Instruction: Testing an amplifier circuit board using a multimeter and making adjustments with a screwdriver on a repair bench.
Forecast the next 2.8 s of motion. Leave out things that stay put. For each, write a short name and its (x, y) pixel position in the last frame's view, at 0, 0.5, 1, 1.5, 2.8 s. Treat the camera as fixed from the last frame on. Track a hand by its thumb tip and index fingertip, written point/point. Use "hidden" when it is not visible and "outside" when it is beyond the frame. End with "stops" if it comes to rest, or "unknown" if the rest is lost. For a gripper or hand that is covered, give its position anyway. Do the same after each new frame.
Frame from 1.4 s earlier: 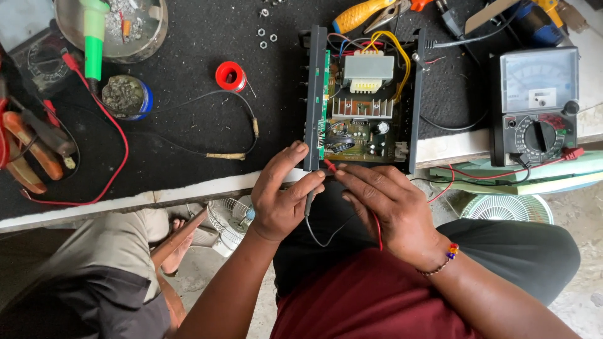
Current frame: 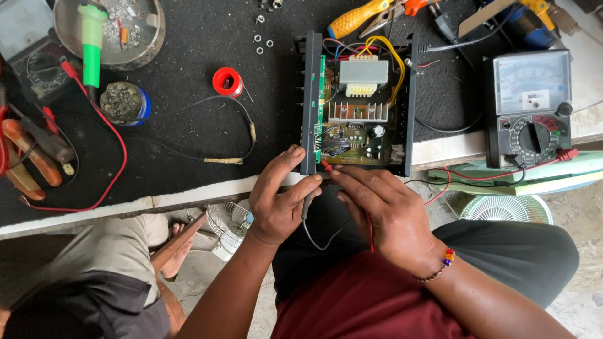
red multimeter probe: (329, 169) (329, 169) (335, 171) (369, 259) (303, 218)
black multimeter probe: (307, 201) (307, 201) (307, 205) (346, 230) (440, 208)
left hand: (325, 190)/(325, 177) (324, 191)/(324, 178) (324, 196)/(325, 183) (343, 251)/(360, 231) (316, 217)/(318, 220)
right hand: (339, 189)/(331, 175) (340, 189)/(332, 175) (346, 194)/(337, 181) (356, 259)/(369, 255) (430, 234)/(435, 212)

